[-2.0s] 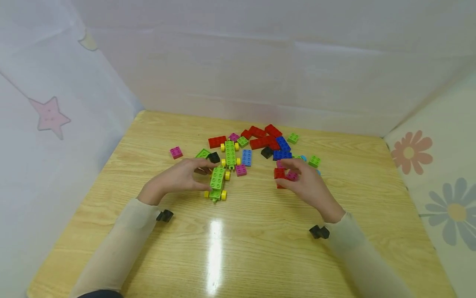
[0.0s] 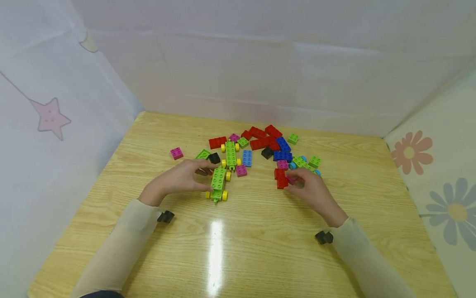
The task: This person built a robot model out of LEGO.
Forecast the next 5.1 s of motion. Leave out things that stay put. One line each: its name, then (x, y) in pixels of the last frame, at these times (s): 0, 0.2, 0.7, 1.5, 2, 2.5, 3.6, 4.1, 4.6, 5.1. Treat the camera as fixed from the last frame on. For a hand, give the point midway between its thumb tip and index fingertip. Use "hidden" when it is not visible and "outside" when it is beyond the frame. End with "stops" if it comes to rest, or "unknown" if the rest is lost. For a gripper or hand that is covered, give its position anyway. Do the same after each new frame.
small red square brick: (282, 183) (283, 183) (282, 184) (272, 176) (250, 169) (229, 166) (218, 170) stops
right hand: (279, 181) (276, 183) (276, 185) (263, 178) (242, 170) (220, 167) (213, 171) stops

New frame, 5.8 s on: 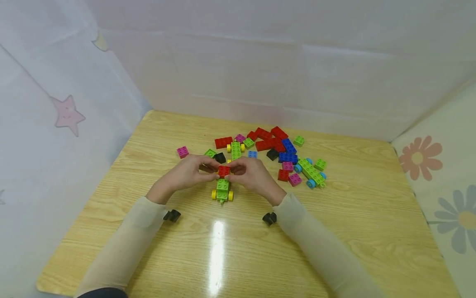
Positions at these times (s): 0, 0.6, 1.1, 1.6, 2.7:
right hand: (219, 173) (219, 173) (219, 174) (220, 173) (248, 171)

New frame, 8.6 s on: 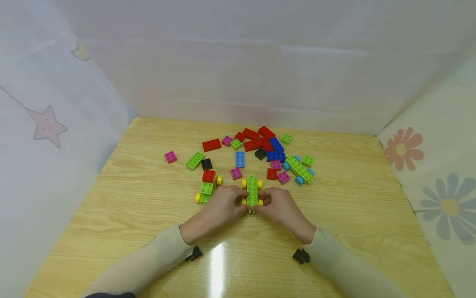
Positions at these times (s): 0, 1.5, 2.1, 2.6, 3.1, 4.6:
small pink square brick: (283, 177) (283, 177) (283, 177) (282, 176) (283, 176) (263, 178)
right hand: (246, 202) (263, 193) (280, 177) (279, 175) (278, 178) (257, 180)

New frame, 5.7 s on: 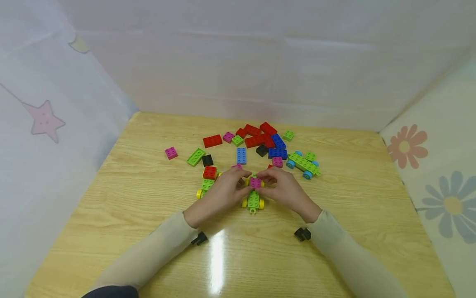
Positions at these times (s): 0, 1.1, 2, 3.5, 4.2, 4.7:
small pink square brick: (255, 183) (253, 183) (254, 184) (243, 193) stops
right hand: (250, 184) (248, 184) (249, 185) (251, 157) (258, 146) (235, 142)

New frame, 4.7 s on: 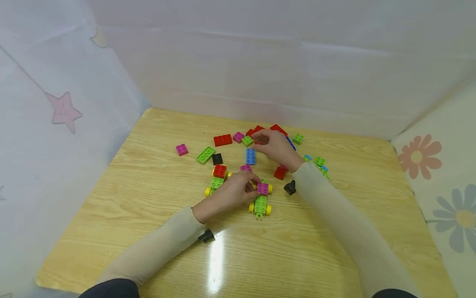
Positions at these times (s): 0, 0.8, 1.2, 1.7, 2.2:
left hand: (254, 189) (252, 196) stops
right hand: (245, 142) (209, 145) (200, 151) (198, 155) (201, 151)

